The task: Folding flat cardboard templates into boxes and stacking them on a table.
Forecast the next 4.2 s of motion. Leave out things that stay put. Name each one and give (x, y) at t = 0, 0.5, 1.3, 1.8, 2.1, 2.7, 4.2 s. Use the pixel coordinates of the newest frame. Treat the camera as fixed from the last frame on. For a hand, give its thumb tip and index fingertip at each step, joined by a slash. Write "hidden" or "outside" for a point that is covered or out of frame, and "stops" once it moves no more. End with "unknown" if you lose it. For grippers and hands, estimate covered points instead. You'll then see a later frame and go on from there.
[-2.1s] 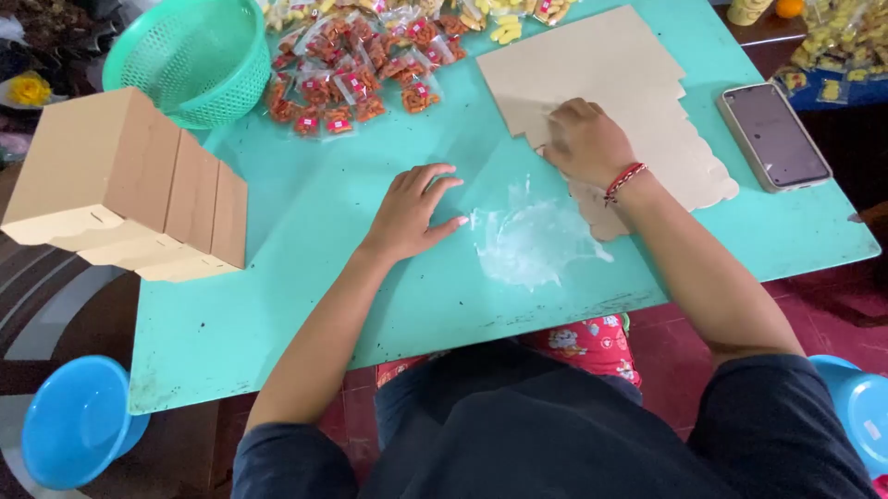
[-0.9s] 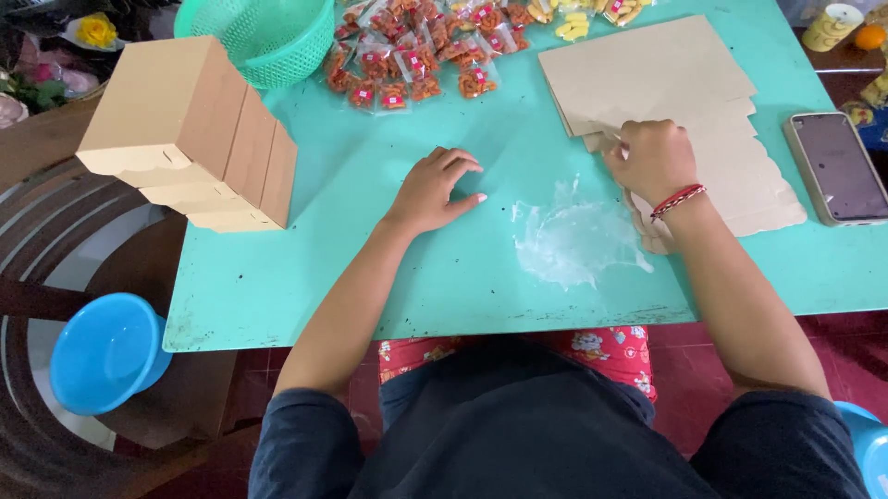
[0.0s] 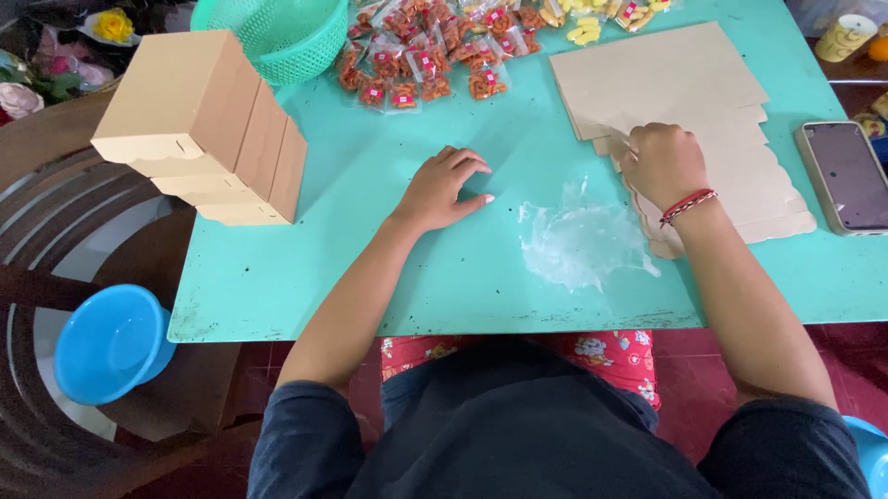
flat brown cardboard box template: (680, 133) (679, 132) (679, 132) (678, 133) (680, 132) (693, 113) (520, 119)
left hand: (485, 196)/(488, 175) (484, 196)/(485, 174) (488, 196)/(485, 174) (487, 198)/(490, 166) (488, 198)/(488, 171) (491, 190)/(491, 156) (485, 188)/(471, 140)
right hand: (635, 156)/(642, 158) (639, 148)/(646, 151) (629, 149)/(642, 157) (637, 153)/(639, 150) (633, 150)/(640, 153) (672, 125)/(683, 144) (559, 162)/(558, 159)

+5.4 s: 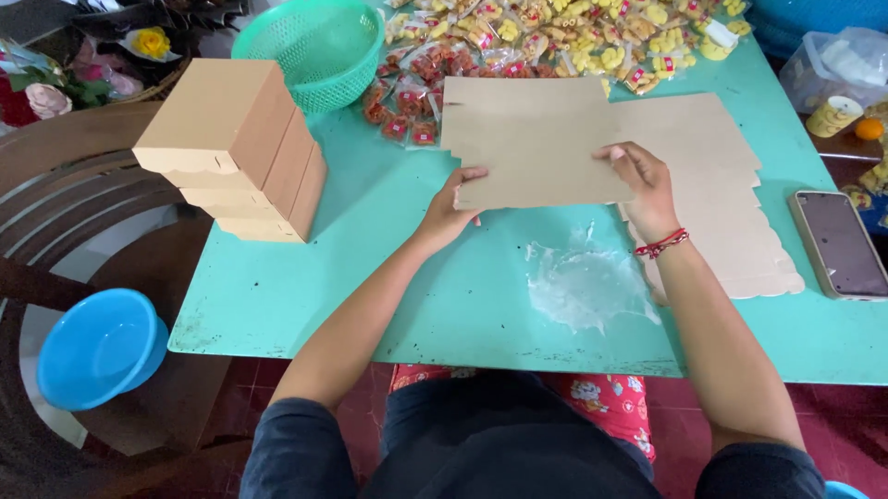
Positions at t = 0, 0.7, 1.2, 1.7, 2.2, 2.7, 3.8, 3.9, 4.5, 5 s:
flat brown cardboard box template: (533, 144) (522, 140) (513, 130) (518, 132) (514, 131) (516, 133) (510, 132) (506, 134) stops
left hand: (488, 201)/(485, 172) (489, 203)/(488, 181) (481, 182)/(478, 185) (477, 174)/(475, 179) (478, 174)/(479, 177) (473, 171)/(484, 182) (504, 204)/(493, 188) (513, 213)/(502, 188) (519, 216)/(510, 215) (484, 195)/(507, 201)
right hand: (618, 148)/(596, 152) (596, 174)/(595, 143) (575, 176)/(577, 140) (574, 172)/(568, 171) (581, 165)/(575, 176) (569, 175)/(575, 157) (558, 185)/(558, 186) (550, 191)/(550, 195) (539, 210)/(534, 212) (528, 213)/(542, 184)

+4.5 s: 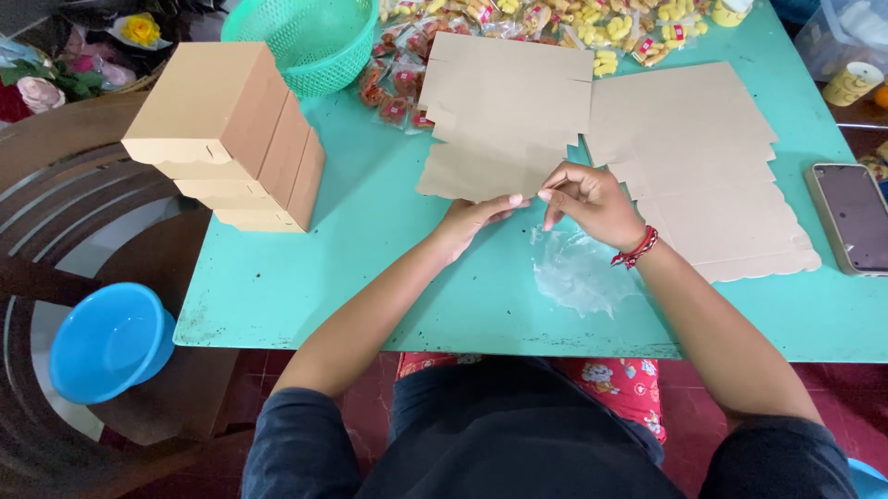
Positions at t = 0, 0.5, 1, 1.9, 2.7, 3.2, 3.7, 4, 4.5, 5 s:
flat brown cardboard box template: (504, 119) (503, 117) (505, 120) (507, 129) (494, 121) (498, 121) (502, 119) (522, 127) stops
left hand: (523, 200)/(514, 200) (487, 180)/(511, 186) (502, 188)/(520, 200) (529, 203)/(524, 187) (491, 170)/(502, 180) (504, 174)/(502, 182) (499, 171)/(493, 177) (528, 191)/(530, 198) (521, 166)/(532, 195) (534, 189)/(534, 204)
right hand: (544, 194)/(539, 196) (532, 197)/(546, 166) (524, 200)/(512, 202) (533, 201)/(518, 192) (604, 156)/(569, 176) (549, 179)/(563, 178) (588, 154)/(590, 155) (536, 187)/(527, 197) (539, 188)/(532, 206) (539, 180)/(530, 206)

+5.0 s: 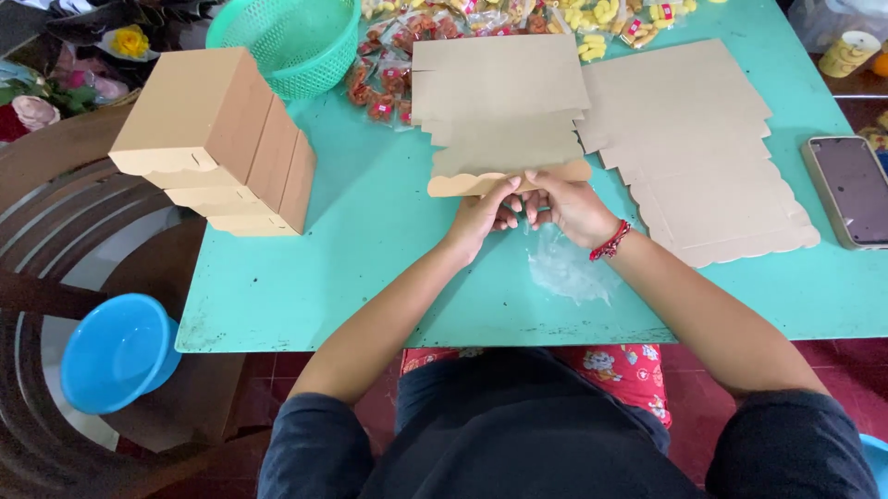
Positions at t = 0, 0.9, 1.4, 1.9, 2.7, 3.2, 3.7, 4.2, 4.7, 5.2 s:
flat brown cardboard box template: (502, 116) (508, 114) (517, 109) (518, 103) (509, 98) (509, 100) (513, 113) (518, 111) (525, 105) (515, 101)
left hand: (519, 178)/(521, 193) (516, 172)/(516, 183) (501, 162)/(500, 176) (485, 155)/(497, 171) (469, 146)/(483, 166) (475, 153)/(487, 173) (518, 177)/(523, 195) (506, 176)/(506, 196) (487, 166)/(494, 184) (447, 158)/(484, 174)
right hand: (524, 169)/(517, 196) (531, 169)/(530, 192) (539, 160)/(540, 185) (554, 145)/(547, 170) (598, 122)/(559, 155) (588, 128)/(558, 163) (522, 174)/(524, 198) (528, 169)/(533, 197) (543, 156)/(535, 184) (571, 137)/(547, 169)

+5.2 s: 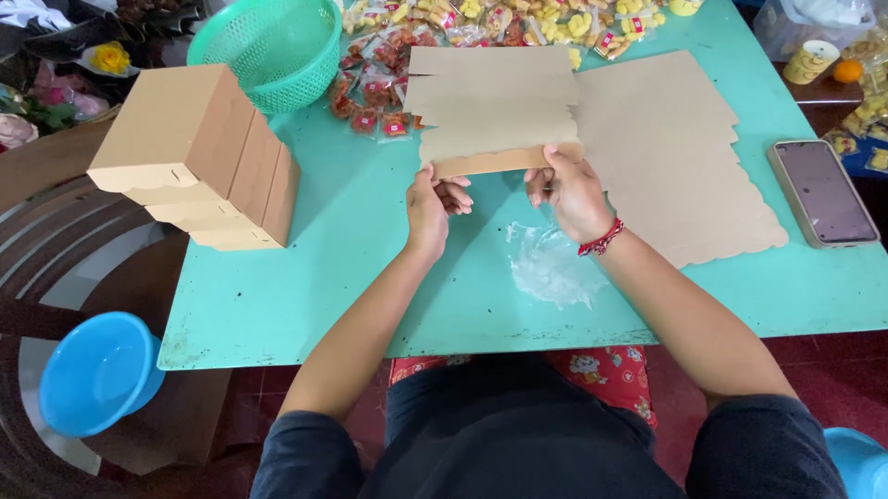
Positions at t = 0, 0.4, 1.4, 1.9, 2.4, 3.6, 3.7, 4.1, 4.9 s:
left hand: (429, 169)/(467, 184) (428, 165)/(452, 181) (459, 177)/(456, 151) (488, 192)/(487, 166) (480, 187)/(475, 162) (478, 176)/(479, 187) (474, 175)/(476, 186) (447, 169)/(445, 192) (436, 165)/(433, 166)
right hand: (549, 146)/(527, 178) (553, 139)/(543, 169) (593, 127)/(559, 171) (531, 160)/(528, 192) (527, 163)/(526, 196) (552, 143)/(539, 184) (550, 142)/(536, 183) (567, 134)/(548, 176) (545, 154)/(560, 115)

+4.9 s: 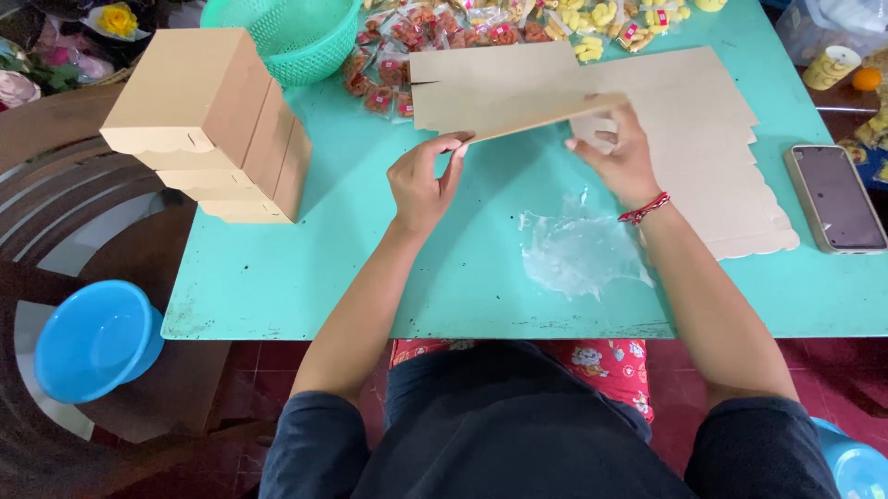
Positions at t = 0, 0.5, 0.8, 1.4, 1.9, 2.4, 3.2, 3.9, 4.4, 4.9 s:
flat brown cardboard box template: (511, 100) (508, 117) (511, 131) (508, 143) (514, 139) (516, 139) (515, 137) (513, 136) (511, 136) (495, 132)
left hand: (459, 144)/(456, 145) (473, 139)/(416, 103) (492, 168)/(472, 118) (501, 174)/(512, 147) (492, 178)/(497, 157) (505, 180)/(501, 177) (506, 179)/(504, 178) (507, 178)/(504, 180) (504, 177)/(505, 180) (496, 172)/(496, 177)
right hand: (568, 140)/(586, 101) (562, 145)/(557, 143) (554, 152)/(553, 153) (564, 143)/(580, 165) (511, 186)/(538, 155) (519, 175)/(526, 180) (526, 170)/(527, 182) (528, 170)/(533, 181) (530, 167)/(537, 180) (535, 163)/(543, 174)

